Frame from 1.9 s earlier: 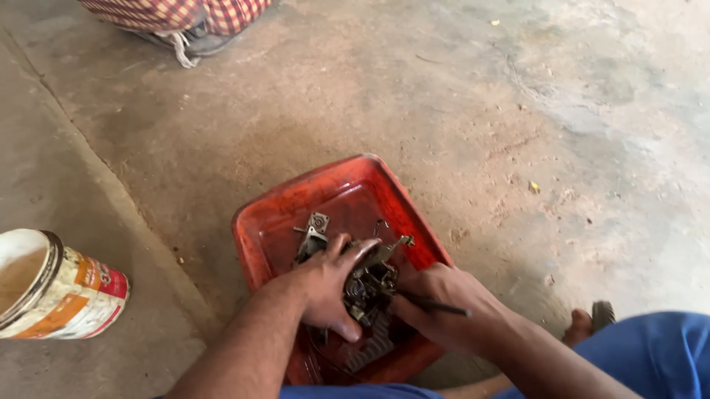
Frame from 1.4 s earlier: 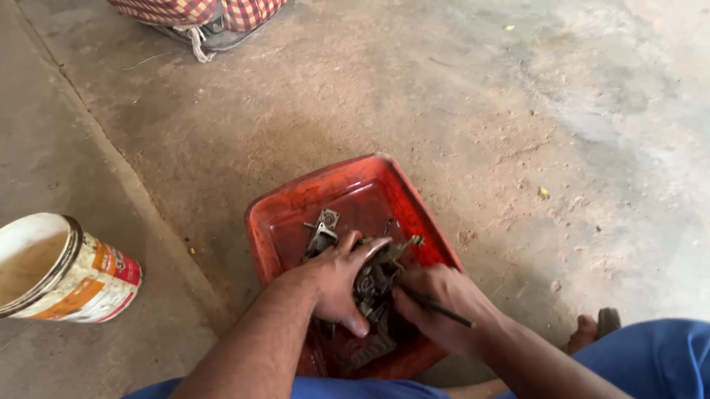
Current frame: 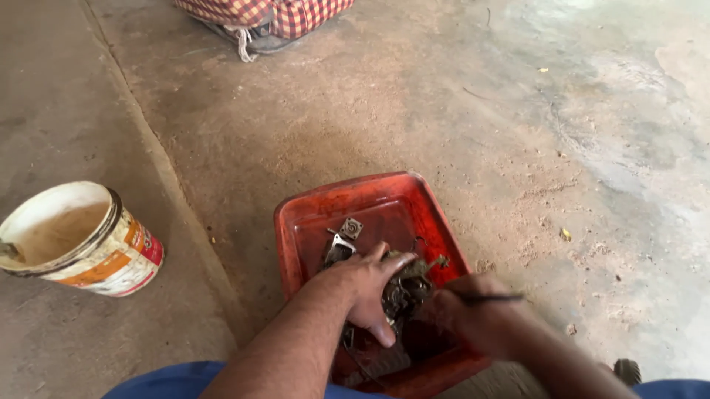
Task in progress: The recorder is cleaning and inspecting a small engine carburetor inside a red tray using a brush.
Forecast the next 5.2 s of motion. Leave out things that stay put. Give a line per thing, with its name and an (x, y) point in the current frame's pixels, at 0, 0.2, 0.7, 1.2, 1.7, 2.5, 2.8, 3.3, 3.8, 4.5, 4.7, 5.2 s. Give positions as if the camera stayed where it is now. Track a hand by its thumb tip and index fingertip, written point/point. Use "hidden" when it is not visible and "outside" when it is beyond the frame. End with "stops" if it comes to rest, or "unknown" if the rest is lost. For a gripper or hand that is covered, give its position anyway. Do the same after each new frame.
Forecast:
thin black-handled brush: (475, 298) (493, 304) (452, 320) (422, 350) (449, 302) (425, 284) (448, 288) (448, 294) (459, 296) (447, 291) (441, 292) (439, 291)
left hand: (384, 348)/(411, 251) (385, 340)/(403, 243) (385, 343)/(406, 244) (386, 343)/(405, 243) (388, 342)/(406, 242) (383, 346)/(406, 245) (385, 347)/(409, 247) (378, 352)/(404, 242) (368, 328)/(407, 241) (377, 338)/(406, 234) (374, 344)/(411, 244) (377, 349)/(410, 247)
right hand: (436, 299)/(429, 308) (465, 302)/(475, 314) (425, 338)/(433, 348) (419, 358)/(420, 356) (424, 294)/(432, 306) (416, 298)/(427, 306) (420, 287)/(426, 302) (411, 297)/(421, 313) (418, 300)/(420, 315) (410, 309)/(419, 320) (403, 302)/(417, 321) (402, 299)/(418, 313)

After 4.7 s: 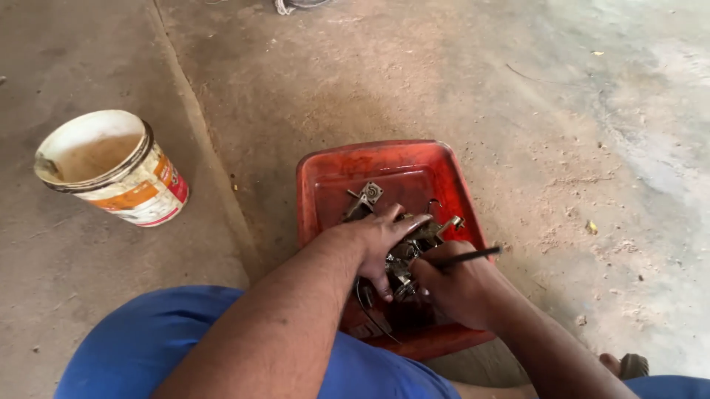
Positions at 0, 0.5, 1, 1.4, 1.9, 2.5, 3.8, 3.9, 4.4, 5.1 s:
thin black-handled brush: (456, 259) (454, 257) (448, 259) (423, 281) (438, 263) (451, 252) (487, 270) (476, 262) (479, 264) (482, 277)
right hand: (415, 264)/(427, 284) (416, 260)/(429, 277) (411, 263)/(426, 282) (409, 275)/(413, 286) (414, 268)/(422, 272) (421, 256)/(432, 272) (440, 261)/(438, 276) (426, 265)/(428, 283) (432, 266)/(440, 284) (436, 266)/(439, 286)

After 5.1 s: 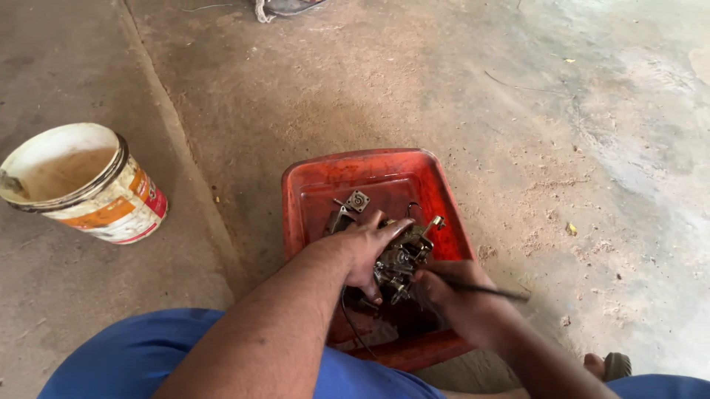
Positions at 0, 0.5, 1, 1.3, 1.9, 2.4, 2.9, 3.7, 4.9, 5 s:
thin black-handled brush: (467, 286) (457, 294) (432, 272) (450, 285) (459, 287) (456, 276) (472, 275) (472, 275) (452, 294) (438, 303)
left hand: (375, 308)/(409, 216) (376, 309)/(410, 217) (376, 309)/(411, 216) (376, 311)/(411, 217) (376, 304)/(412, 215) (390, 304)/(403, 212) (385, 308)/(406, 217) (392, 313)/(409, 215) (381, 313)/(412, 217) (378, 316)/(411, 219)
right hand: (422, 276)/(425, 296) (426, 272)/(425, 280) (429, 263)/(429, 268) (423, 274)/(429, 286) (436, 275)/(433, 296) (438, 263)/(432, 279) (443, 267)/(433, 290) (443, 274)/(443, 296) (407, 292)/(411, 301) (401, 305)/(406, 306)

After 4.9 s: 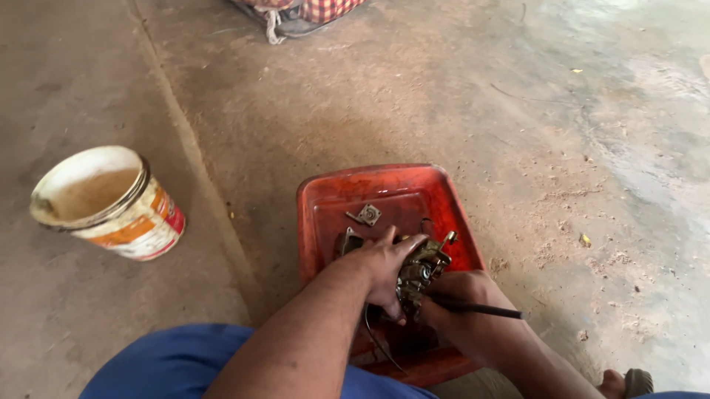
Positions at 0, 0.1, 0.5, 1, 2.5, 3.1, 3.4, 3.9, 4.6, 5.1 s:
metal carburetor body: (417, 277) (416, 277) (417, 278) (414, 284) (410, 281) (410, 267) (414, 272) (412, 260) (414, 266) (417, 269)
thin black-handled brush: (466, 307) (451, 316) (477, 292) (476, 293) (476, 301) (495, 292) (493, 289) (498, 282) (504, 276) (504, 273)
left hand: (395, 326)/(423, 230) (392, 328)/(423, 232) (394, 328)/(423, 236) (392, 332)/(422, 238) (392, 323)/(423, 233) (407, 313)/(405, 224) (408, 317)/(411, 227) (417, 306)/(405, 225) (422, 313)/(406, 232) (417, 314)/(409, 230)
right hand: (421, 306)/(425, 314) (416, 318)/(420, 319) (418, 306)/(424, 308) (421, 309)/(426, 310) (439, 289)/(430, 284) (453, 280)/(441, 285) (449, 282)/(441, 292) (459, 269)/(447, 274) (453, 274)/(445, 283) (461, 274)/(452, 282)

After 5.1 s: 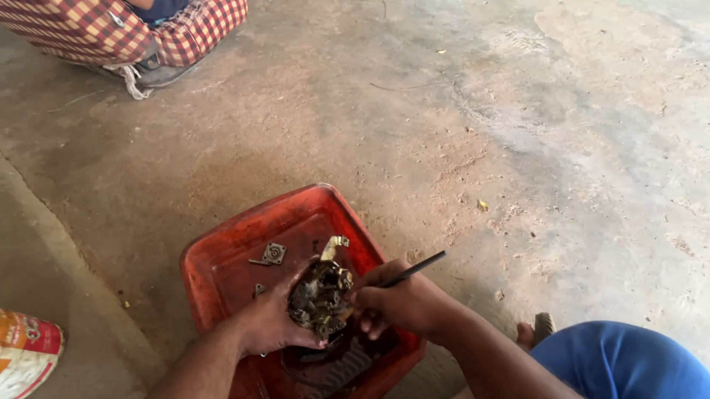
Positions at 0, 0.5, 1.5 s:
thin black-handled brush: (397, 278) (360, 320) (403, 295)
right hand: (357, 293)/(353, 302) (371, 343)/(371, 344) (360, 298)/(356, 306)

